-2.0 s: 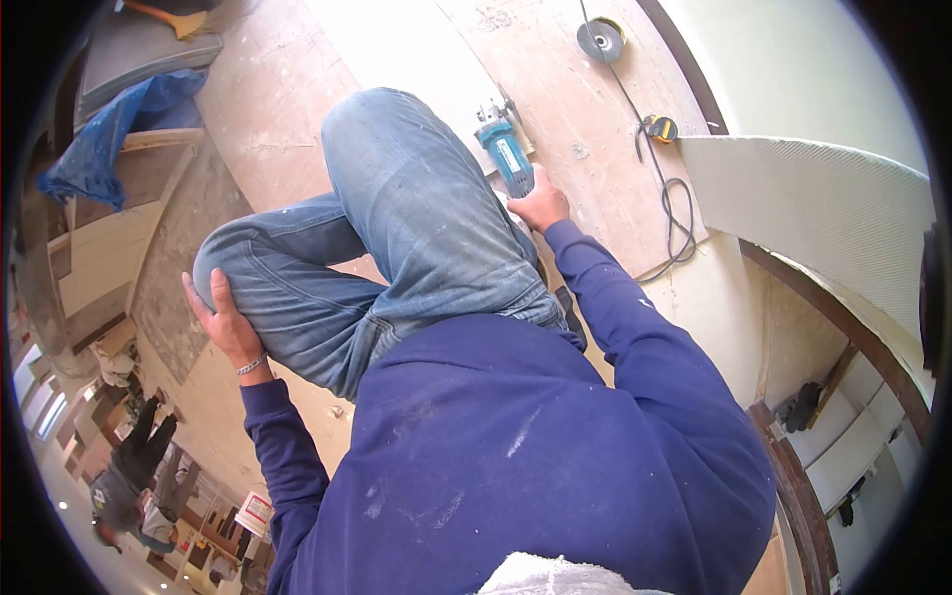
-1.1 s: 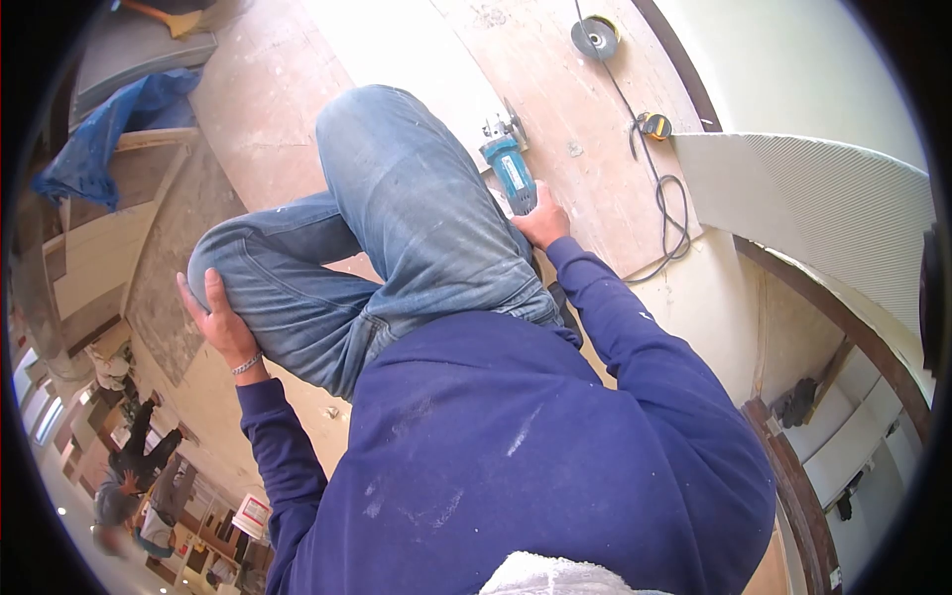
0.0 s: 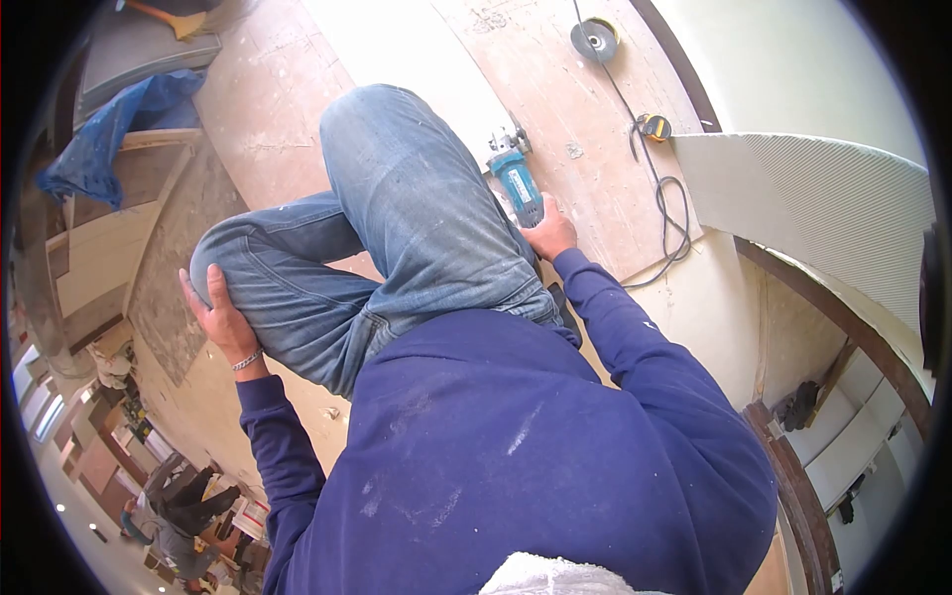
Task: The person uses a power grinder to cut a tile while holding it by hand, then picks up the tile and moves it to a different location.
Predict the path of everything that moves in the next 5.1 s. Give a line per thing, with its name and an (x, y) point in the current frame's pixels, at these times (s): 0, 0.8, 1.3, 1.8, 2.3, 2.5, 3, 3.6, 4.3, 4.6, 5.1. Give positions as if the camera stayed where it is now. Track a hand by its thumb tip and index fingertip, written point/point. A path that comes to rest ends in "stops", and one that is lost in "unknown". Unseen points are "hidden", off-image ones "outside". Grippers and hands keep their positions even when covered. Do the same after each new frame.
teal angle grinder: (513, 177) (513, 174) (513, 175) (511, 172) (528, 164) (554, 129) (562, 120) (559, 113) (565, 124) (562, 121) (574, 123)
right hand: (518, 223)/(546, 190) (521, 220)/(544, 190) (516, 221)/(542, 193) (520, 218)/(540, 189) (537, 213)/(559, 177) (564, 178)/(585, 143) (567, 162)/(589, 131) (555, 139)/(585, 113) (598, 192)/(595, 148) (594, 187)/(596, 146) (574, 149)/(594, 132)

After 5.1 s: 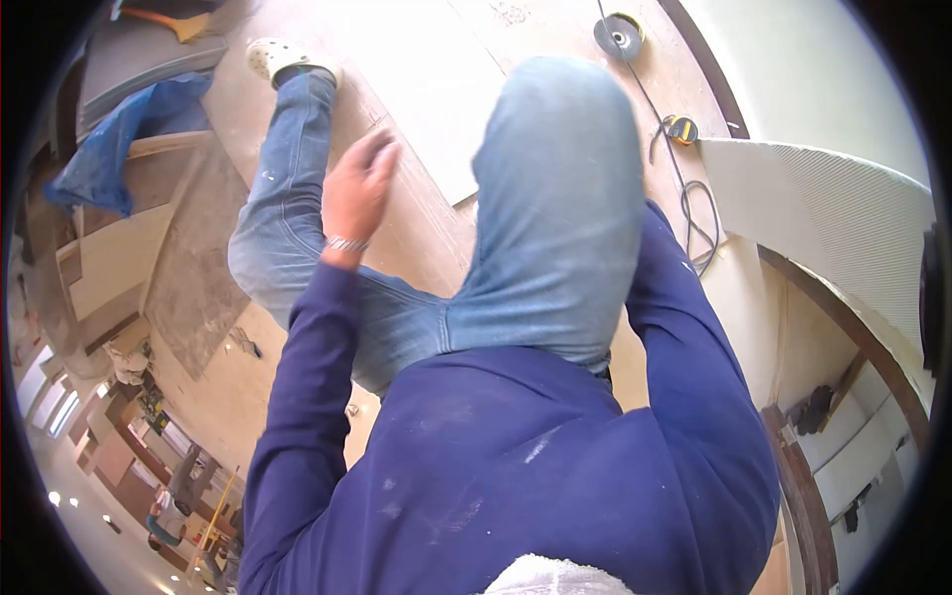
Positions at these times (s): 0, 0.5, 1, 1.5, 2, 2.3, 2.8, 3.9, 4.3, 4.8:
long cream tile: (425, 62) (425, 62) (425, 62) (460, 76) (449, 92) (442, 94) (382, 20) stops
left hand: (393, 146)/(387, 130) (544, 162)/(546, 148) (562, 171)/(543, 149) (549, 154)/(554, 142) (538, 128)/(541, 125) (522, 128)/(525, 127) (540, 169)/(545, 165) (221, 255)/(185, 224) (407, 82)/(407, 74) (404, 158)/(396, 139)
right hand: (598, 151)/(618, 132) (603, 157)/(628, 145) (603, 157)/(628, 145) (603, 159)/(631, 144) (605, 162)/(631, 145) (604, 160)/(630, 146) (609, 157)/(625, 144) (618, 198)/(623, 184) (636, 191)/(597, 168) (462, 172)/(525, 108)

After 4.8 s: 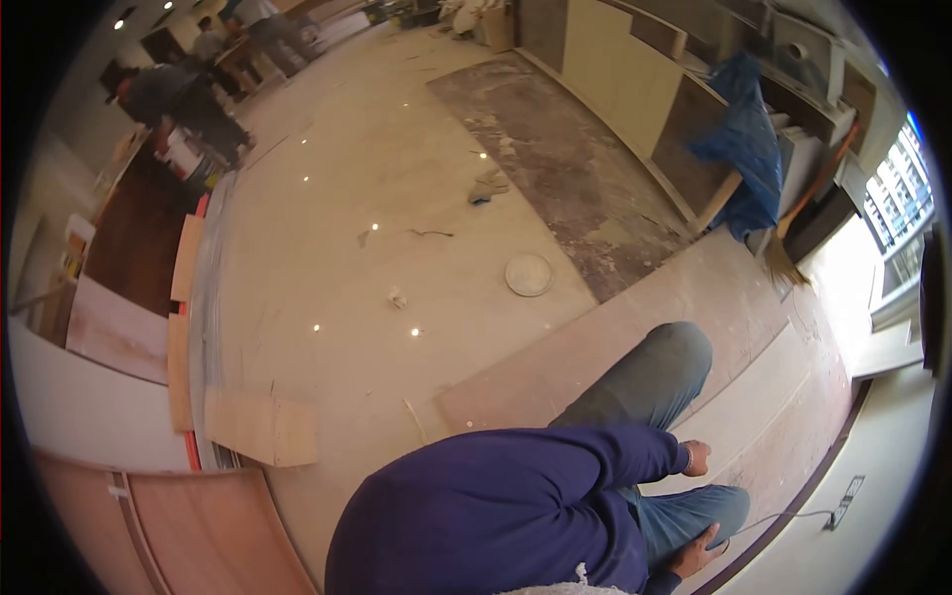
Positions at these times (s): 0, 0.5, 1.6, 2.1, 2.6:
long cream tile: (748, 402) (748, 402) (748, 406) (801, 399) (884, 360)
left hand: (701, 465)/(705, 451) (690, 468)/(685, 467) (659, 453)/(647, 435) (730, 427)/(704, 450) (883, 325)/(876, 343)
right hand: (719, 522)/(729, 536) (742, 542)/(757, 538) (671, 499)/(671, 507) (776, 516)/(751, 527) (920, 371)/(899, 362)

